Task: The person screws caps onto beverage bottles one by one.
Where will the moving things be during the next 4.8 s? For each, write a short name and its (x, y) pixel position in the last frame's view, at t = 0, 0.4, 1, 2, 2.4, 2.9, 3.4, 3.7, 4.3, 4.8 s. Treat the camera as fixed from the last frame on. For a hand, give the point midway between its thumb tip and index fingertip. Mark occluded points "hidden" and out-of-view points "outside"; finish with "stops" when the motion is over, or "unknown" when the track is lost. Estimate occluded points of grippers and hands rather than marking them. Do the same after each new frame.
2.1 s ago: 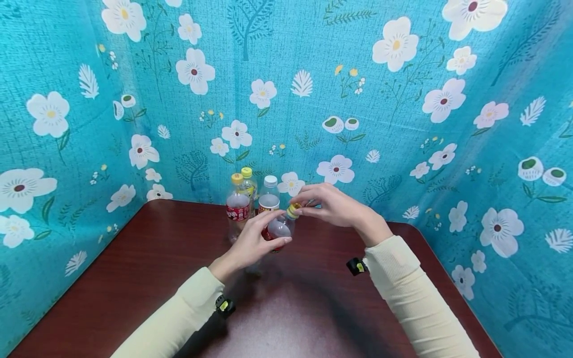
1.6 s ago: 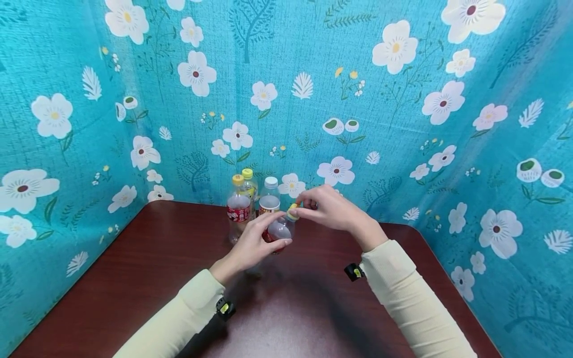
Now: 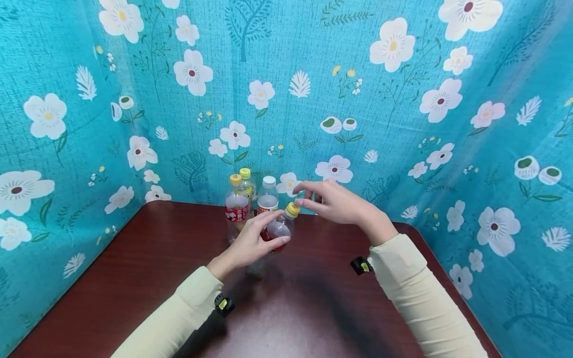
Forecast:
right hand: (299, 203) (294, 214) (307, 207) (304, 210) (297, 212) (303, 218) (297, 218) (300, 217) (298, 215) (289, 218)

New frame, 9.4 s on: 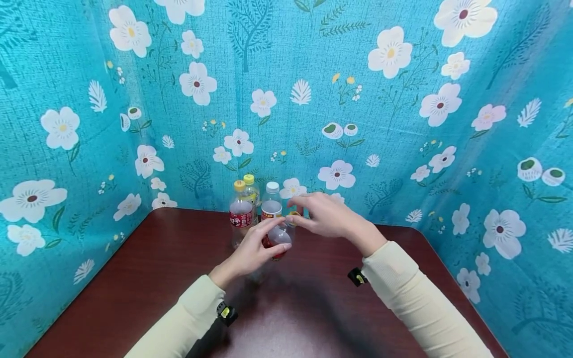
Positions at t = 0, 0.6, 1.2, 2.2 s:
clear plastic bottle with red label: (274, 245) (273, 244) (265, 245) (211, 214)
yellow bottle cap: (294, 216) (291, 217) (277, 215) (204, 185)
left hand: (293, 233) (292, 232) (280, 231) (214, 197)
right hand: (292, 218) (291, 222) (293, 222) (325, 252)

